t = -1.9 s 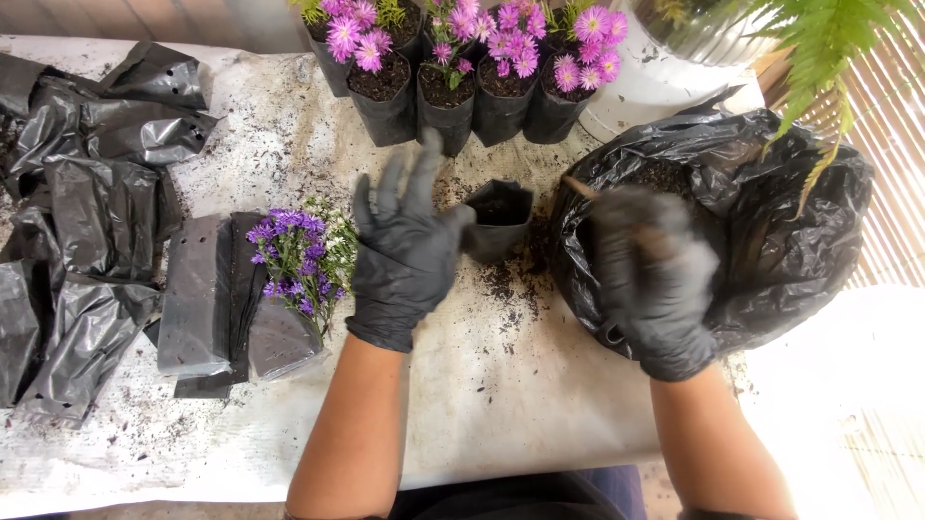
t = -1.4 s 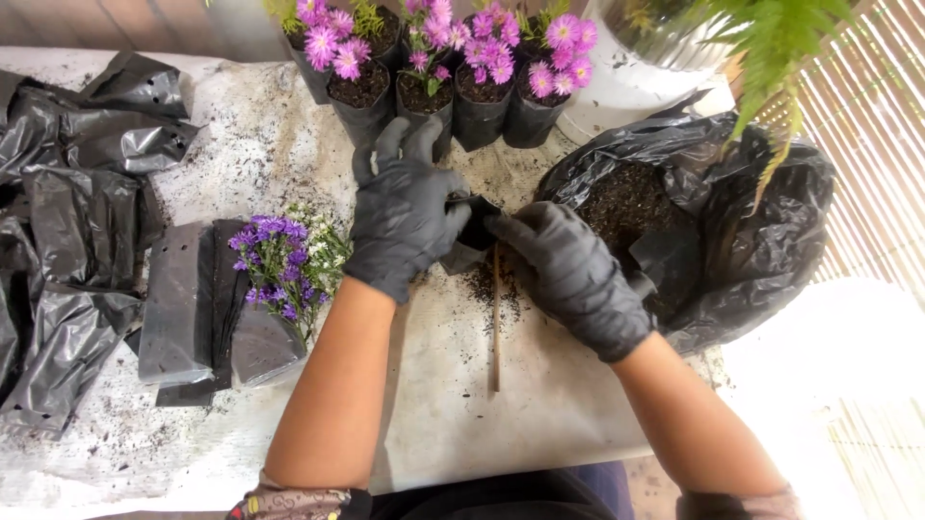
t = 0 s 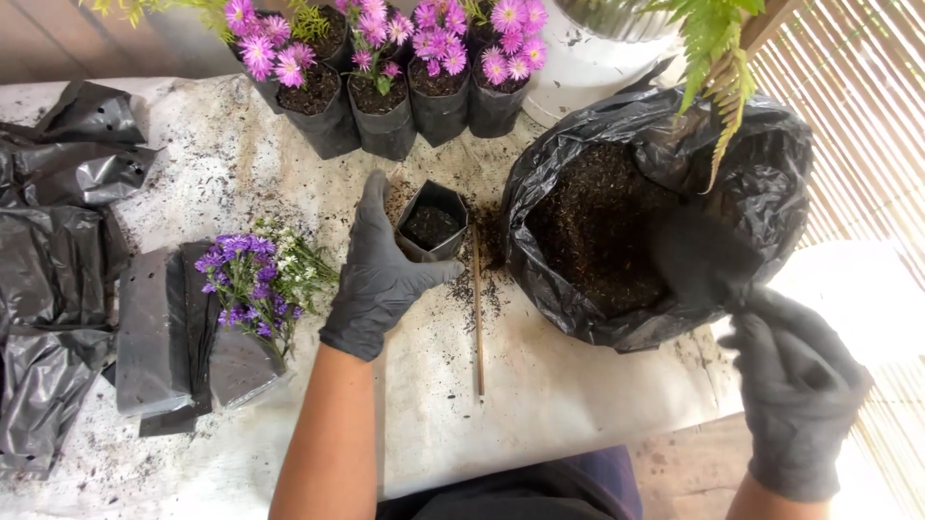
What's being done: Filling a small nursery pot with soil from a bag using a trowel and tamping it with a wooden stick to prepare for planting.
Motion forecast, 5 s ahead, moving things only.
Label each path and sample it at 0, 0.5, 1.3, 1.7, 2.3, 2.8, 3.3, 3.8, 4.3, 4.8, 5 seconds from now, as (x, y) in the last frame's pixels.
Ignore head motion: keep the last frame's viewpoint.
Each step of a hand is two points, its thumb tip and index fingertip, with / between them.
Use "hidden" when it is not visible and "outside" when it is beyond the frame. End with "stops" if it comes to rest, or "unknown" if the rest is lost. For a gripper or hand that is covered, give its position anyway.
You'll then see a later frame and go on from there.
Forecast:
small black plastic nursery pot: (432, 224) (436, 224) (448, 220) (451, 219) (447, 218) (447, 219) (446, 220) (448, 221) (449, 218) (446, 218) (438, 222)
black garden trowel: (730, 285) (684, 292) (695, 279) (595, 254) (540, 199) (694, 328) (652, 282) (684, 286) (600, 256) (552, 209) (679, 236)
left hand: (458, 266)/(378, 172) (448, 260)/(435, 202) (453, 265)/(419, 201) (453, 263)/(421, 198) (448, 259)/(419, 198) (454, 261)/(416, 197) (452, 262)/(418, 198) (453, 259)/(420, 198) (449, 259)/(420, 198) (452, 259)/(412, 196) (456, 280)/(420, 200)
right hand: (742, 312)/(745, 311) (702, 316)/(694, 304) (726, 314)/(717, 288) (648, 275)/(630, 257) (579, 205)/(563, 196) (730, 348)/(716, 339) (678, 303)/(664, 299) (707, 318)/(700, 301) (653, 278)/(634, 273) (575, 236)/(584, 244) (695, 252)/(705, 234)

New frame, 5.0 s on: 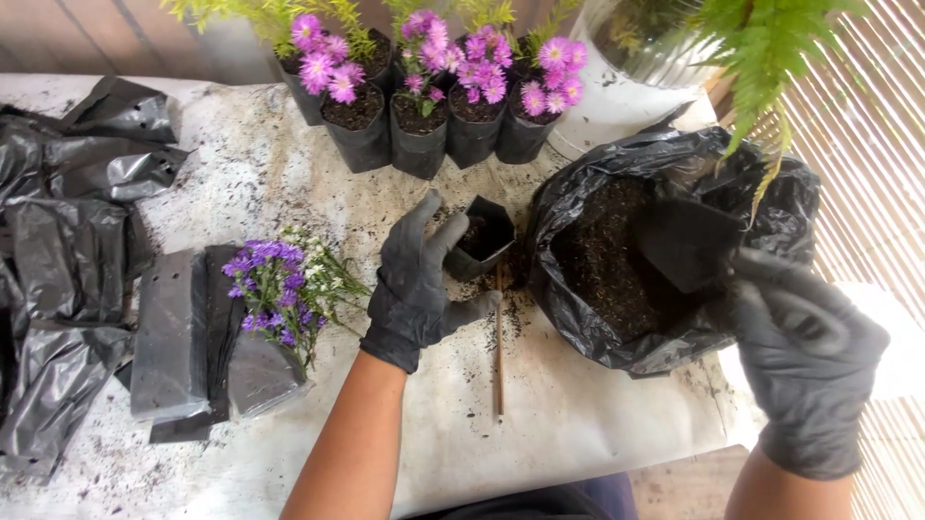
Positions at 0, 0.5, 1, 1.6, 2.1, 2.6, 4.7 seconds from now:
black garden trowel: (726, 264) (687, 318) (707, 312) (639, 271) (622, 220) (699, 344) (629, 275)
left hand: (495, 295)/(462, 216) (496, 271)/(465, 209) (482, 274)/(460, 205) (449, 270)/(434, 210) (451, 266)/(436, 204) (451, 265)/(440, 208) (441, 226)/(421, 229)
right hand: (730, 281)/(741, 265) (710, 339)/(699, 322) (730, 336)/(727, 320) (676, 288)/(666, 278) (647, 244)/(630, 223) (736, 350)/(722, 351) (634, 294)/(621, 284)

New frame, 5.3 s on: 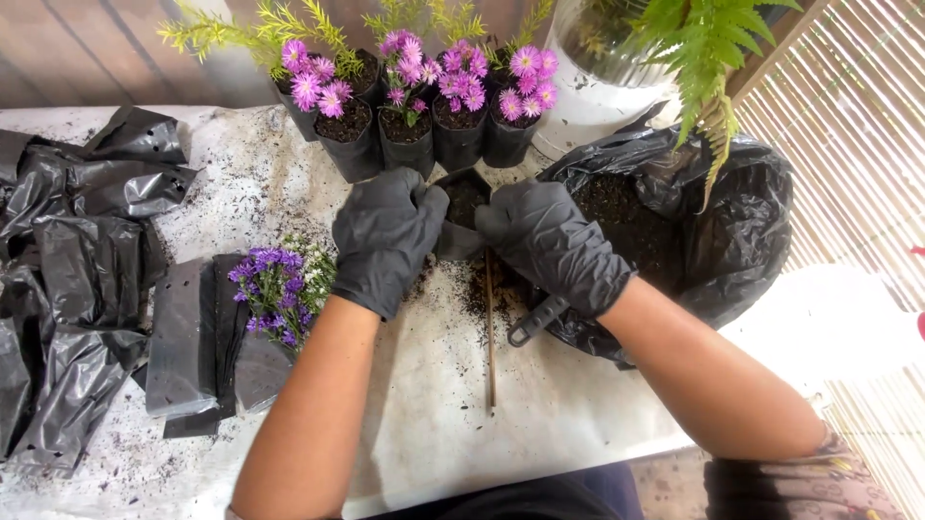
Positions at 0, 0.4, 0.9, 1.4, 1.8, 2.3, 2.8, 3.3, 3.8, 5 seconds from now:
small black plastic nursery pot: (461, 214) (464, 239) (462, 237) (463, 232) (462, 222) (465, 233) stops
black garden trowel: (575, 289) (575, 289) (575, 289) (575, 289) (575, 289) (575, 289) (576, 280) (707, 291) (680, 297) (620, 264)
left hand: (447, 198)/(434, 217) (448, 268)/(462, 240) (440, 272)/(460, 244) (422, 257)/(448, 237) (454, 258)/(460, 196) (478, 283)/(421, 192) (500, 274)/(444, 201) (486, 266)/(443, 199) stops
right hand: (488, 213)/(511, 244) (482, 193)/(490, 218) (480, 206)/(499, 201) (493, 202)/(503, 209) (478, 196)/(481, 197) (542, 311)/(538, 306) (556, 319)/(546, 293) (711, 316)/(726, 293) (703, 316)/(695, 307) (658, 270)/(636, 257)

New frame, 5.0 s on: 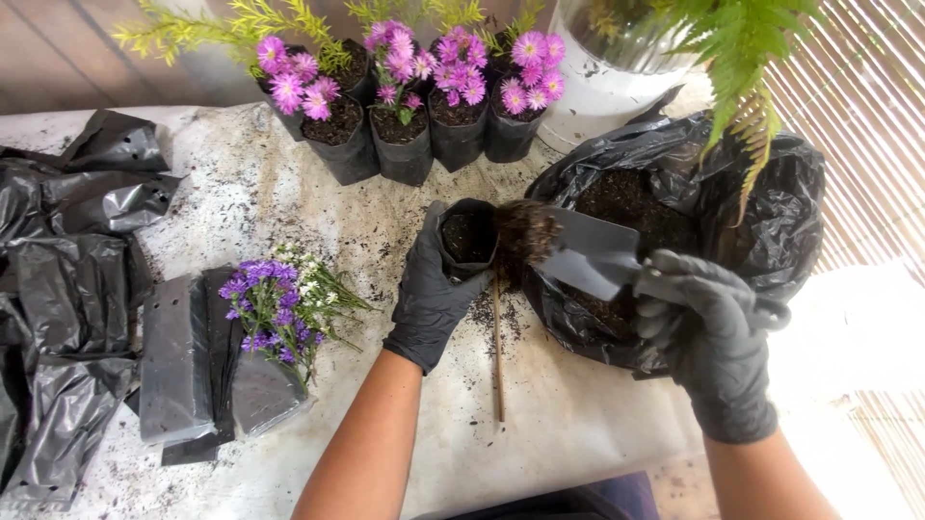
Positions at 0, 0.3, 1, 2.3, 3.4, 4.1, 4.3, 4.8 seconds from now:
black garden trowel: (636, 274) (582, 238) (724, 311) (700, 306) (574, 235) (690, 298) (670, 299) (696, 299)
right hand: (678, 281)/(654, 267) (606, 245)/(590, 247) (748, 322)/(741, 313) (726, 332)/(715, 315) (600, 229)/(593, 235) (720, 316)/(708, 307) (702, 314)/(688, 300) (730, 324)/(711, 308)

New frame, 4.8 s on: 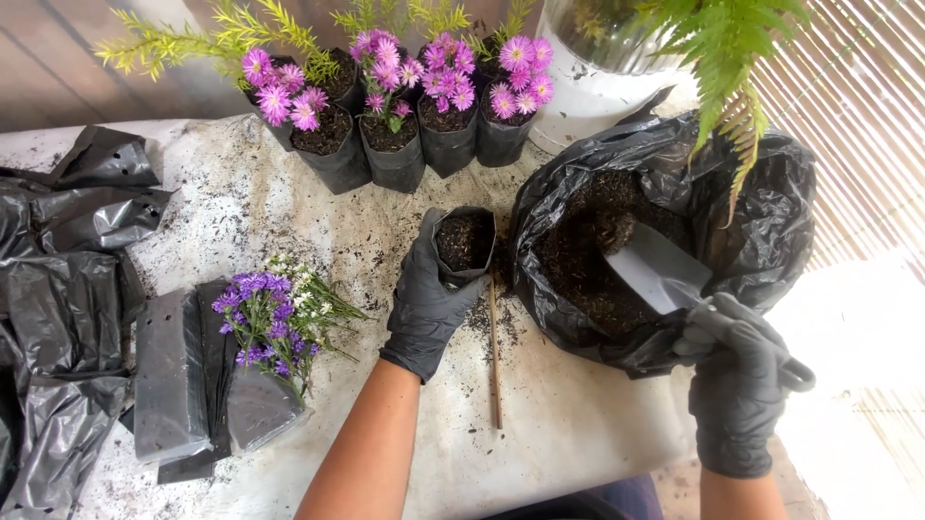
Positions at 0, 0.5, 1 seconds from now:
black garden trowel: (691, 300) (638, 279) (550, 230)
right hand: (726, 325)/(706, 309) (696, 293)/(666, 274) (629, 227)/(579, 205)

